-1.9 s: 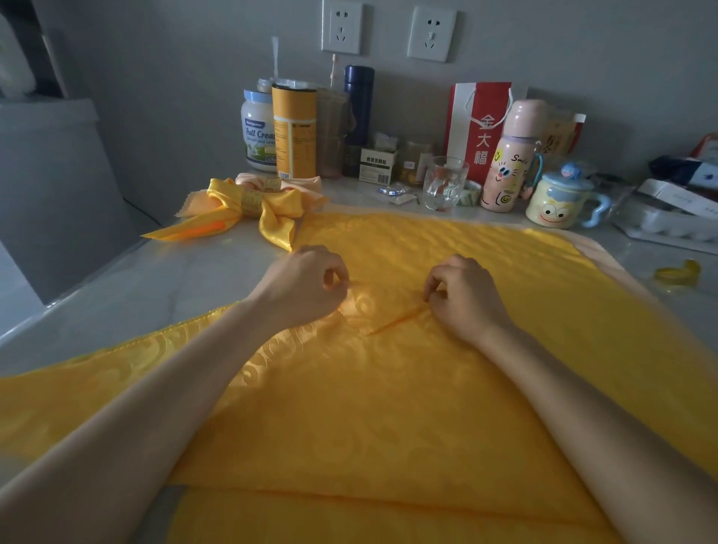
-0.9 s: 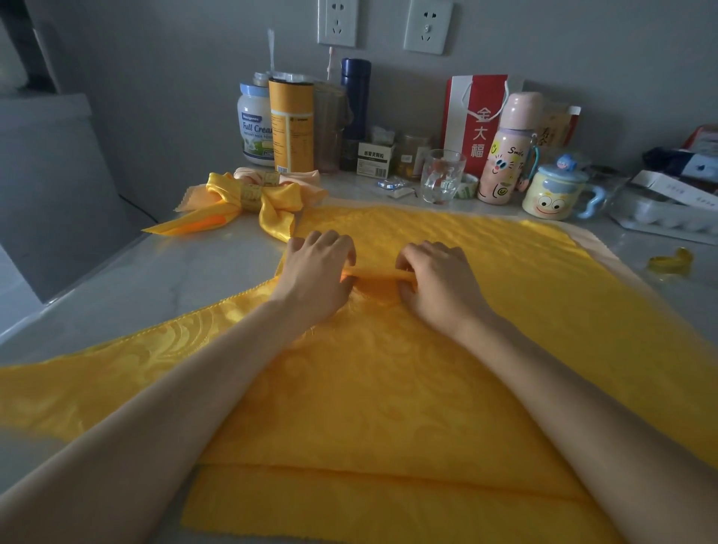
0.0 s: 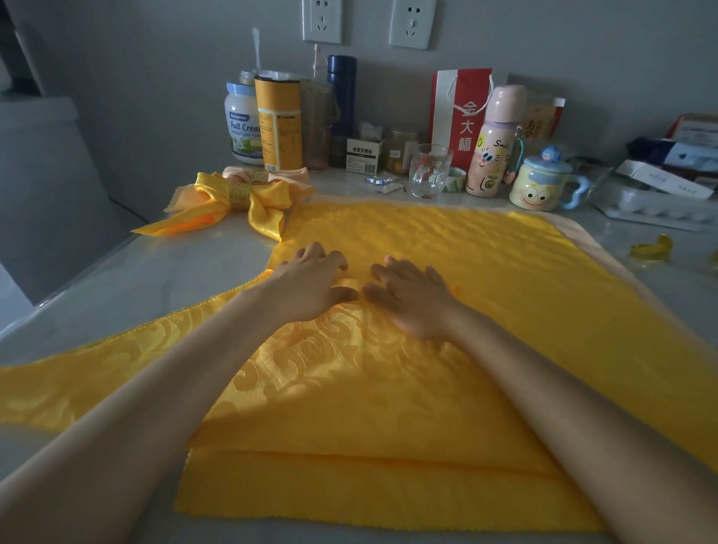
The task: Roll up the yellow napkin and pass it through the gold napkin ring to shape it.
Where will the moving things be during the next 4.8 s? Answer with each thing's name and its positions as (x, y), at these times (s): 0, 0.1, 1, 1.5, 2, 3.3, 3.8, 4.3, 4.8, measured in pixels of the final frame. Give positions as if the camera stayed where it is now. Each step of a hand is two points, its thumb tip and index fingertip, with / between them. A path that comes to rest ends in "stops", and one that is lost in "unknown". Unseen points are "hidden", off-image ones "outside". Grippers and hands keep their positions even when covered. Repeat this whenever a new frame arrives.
yellow satin napkin: (359, 376) (359, 374) (358, 378) (365, 375) (378, 372) (378, 358) (376, 350) (387, 345) (385, 350)
left hand: (358, 290)/(347, 262) (360, 287)/(350, 265) (381, 284)/(365, 287) (370, 297)/(360, 264) (354, 303)/(355, 286) (382, 308)/(380, 276) (345, 312)/(354, 286) (357, 308)/(352, 296) (376, 318)/(383, 284)
right hand: (365, 284)/(371, 262) (379, 285)/(384, 264) (378, 294)/(393, 309) (374, 299)/(373, 273) (410, 317)/(406, 291) (386, 307)/(383, 282) (423, 309)/(419, 283) (445, 329)/(449, 317) (398, 317)/(394, 289)

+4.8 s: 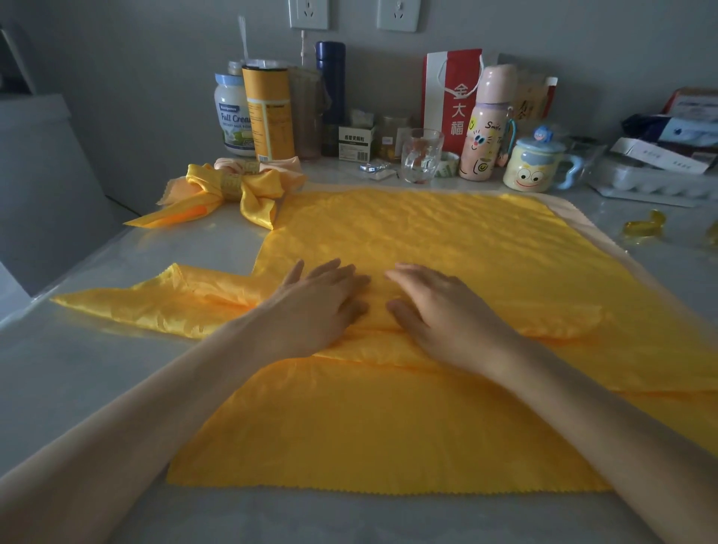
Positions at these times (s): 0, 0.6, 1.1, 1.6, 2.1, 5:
yellow satin napkin: (376, 331) (391, 326) (397, 338) (391, 337) (429, 341) (368, 398)
left hand: (366, 299)/(373, 267) (346, 304)/(362, 284) (391, 312)/(373, 313) (382, 324)/(390, 278) (384, 333)/(401, 275) (336, 378)/(305, 381)
right hand: (387, 297)/(383, 271) (428, 309)/(427, 299) (408, 315)/(449, 343) (386, 333)/(396, 287) (599, 347)/(608, 311) (386, 399)/(400, 391)

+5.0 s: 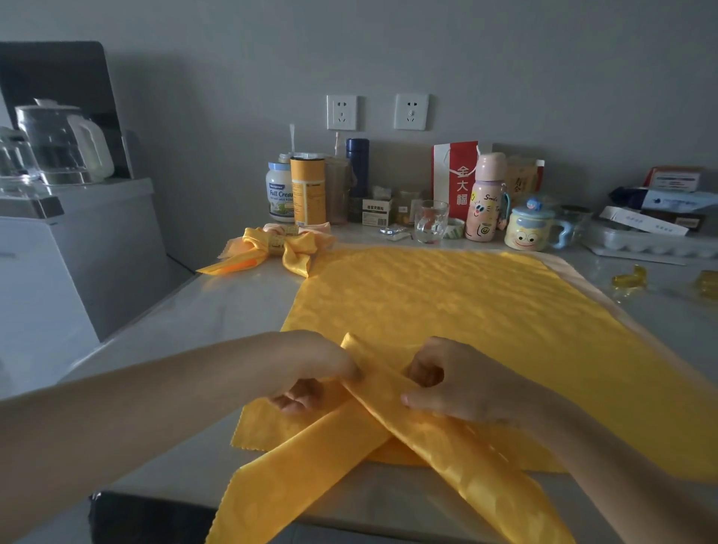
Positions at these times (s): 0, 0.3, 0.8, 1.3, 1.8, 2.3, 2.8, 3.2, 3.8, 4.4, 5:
yellow satin napkin: (381, 398) (396, 402) (411, 362) (421, 334) (429, 313) (420, 309) (420, 315) (423, 309) (417, 309) (416, 292) (410, 296)
gold napkin ring: outside outside outside (709, 305) (653, 283) (535, 322) (544, 314) (520, 309) (507, 298) (470, 290) (475, 289)
right hand: (396, 395)/(407, 392) (408, 402)/(411, 392) (530, 297)/(528, 302) outside (665, 309)/(646, 295) (532, 335)/(536, 353) (520, 326)/(513, 335) (510, 320)/(517, 342) (515, 324)/(537, 337) (514, 301)/(508, 304) (461, 311)/(455, 326)

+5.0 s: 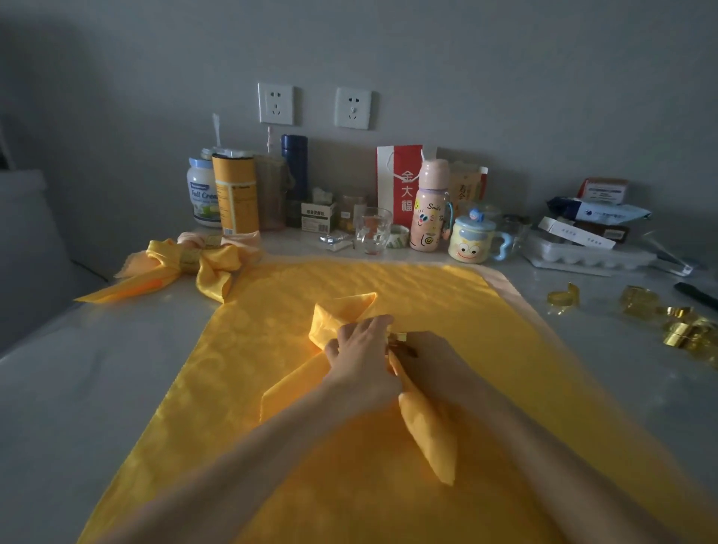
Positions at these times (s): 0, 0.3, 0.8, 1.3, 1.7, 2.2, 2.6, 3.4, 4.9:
yellow satin napkin: (334, 331) (350, 354) (360, 356) (366, 378) (383, 387) (370, 405) (373, 403) (362, 378) (366, 377)
gold napkin ring: (397, 339) (385, 347) (391, 338) (380, 352) (387, 346) (380, 344) (385, 338) (371, 339) (393, 357)
left hand: (382, 367)/(395, 304) (381, 313)/(359, 278) (354, 327)/(374, 318) (361, 361)/(376, 330) (383, 369)/(389, 329) (356, 376)/(378, 336) (353, 370)/(368, 341) (372, 354)/(342, 304) (314, 348)/(327, 323)
right hand: (391, 347)/(385, 363) (382, 343)/(396, 371) (388, 343)/(379, 344) (376, 358)/(379, 373) (377, 351)/(391, 377) (362, 352)/(368, 368) (376, 345)/(383, 366) (385, 339)/(382, 350) (410, 366)/(399, 347)

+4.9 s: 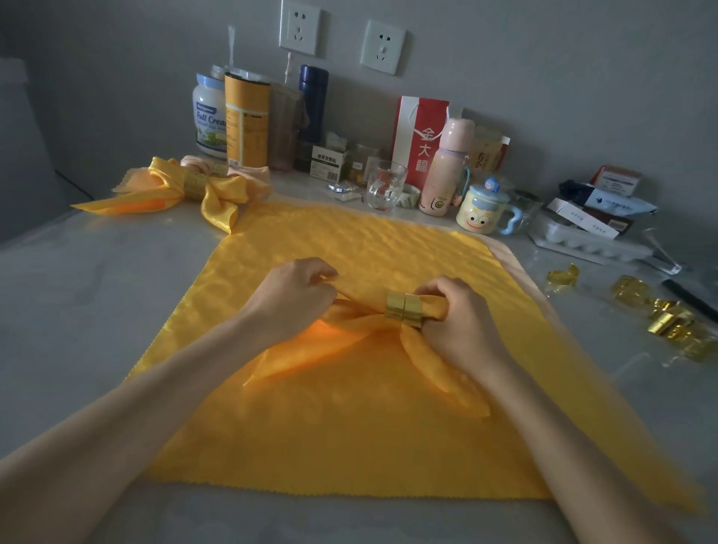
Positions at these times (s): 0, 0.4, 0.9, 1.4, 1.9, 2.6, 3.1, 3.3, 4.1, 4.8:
yellow satin napkin: (376, 322) (395, 345) (381, 338) (350, 335) (358, 318) (365, 294) (364, 298) (369, 295) (383, 320) (375, 343)
gold napkin ring: (404, 307) (386, 319) (375, 317) (371, 322) (393, 308) (403, 290) (400, 295) (398, 299) (412, 303) (401, 320)
left hand: (330, 287)/(343, 266) (399, 338)/(408, 287) (375, 348)/(368, 244) (325, 337)/(261, 287) (326, 321)/(308, 282) (346, 311)/(357, 281) (412, 359)/(374, 281) (407, 370)/(378, 291) (378, 336)/(337, 352) (376, 319)/(393, 321)
right hand: (419, 318)/(411, 298) (391, 328)/(384, 311) (401, 329)/(395, 304) (379, 318)/(382, 319) (364, 311)/(384, 317) (370, 290)/(370, 306) (361, 299)/(373, 288) (350, 310)/(376, 288) (385, 314)/(385, 296) (372, 357)/(364, 297)

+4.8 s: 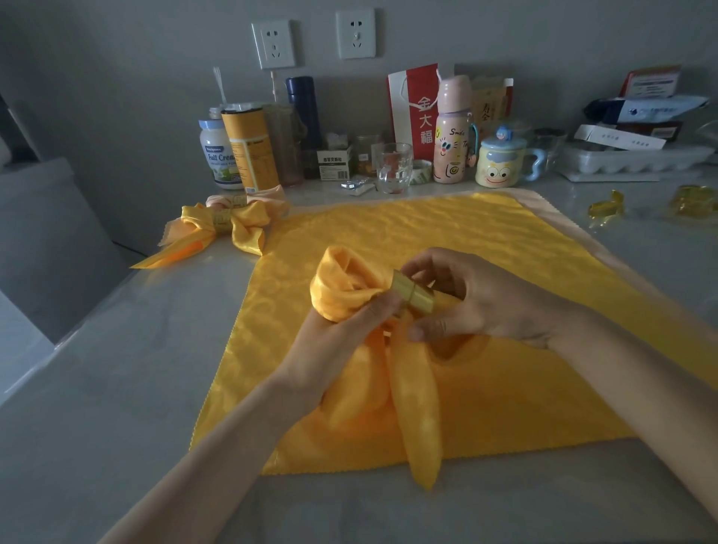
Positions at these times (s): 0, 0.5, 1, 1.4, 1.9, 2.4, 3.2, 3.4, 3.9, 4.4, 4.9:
yellow satin napkin: (393, 320) (377, 298) (385, 276) (272, 281) (174, 271) (201, 249) (186, 248) stops
gold napkin ring: (412, 293) (377, 268) (396, 247) (286, 255) (185, 257) (204, 239) (192, 237) stops
yellow satin napkin: (477, 376) (477, 376) (477, 376) (477, 376) (477, 376) (477, 376) (477, 376) (477, 376) (431, 349) (359, 370) (337, 322)
left hand: (400, 298)/(416, 297) (380, 287)/(377, 270) (362, 259)/(346, 307) (234, 256)/(249, 264) (148, 255)/(149, 270) (183, 253)/(172, 255) (458, 359)/(424, 298) (534, 433)/(474, 334) (410, 343)/(398, 338) (258, 330)/(253, 348) (321, 332)/(312, 298)
right hand: (406, 335)/(389, 281) (413, 260)/(395, 277) (428, 260)/(409, 253) (310, 278)/(332, 237) (207, 267)/(224, 221) (222, 245)/(252, 198) (402, 283)/(399, 272) (469, 314)/(462, 305) (515, 367)/(502, 350) (405, 291)/(414, 296) (370, 319)/(366, 288)

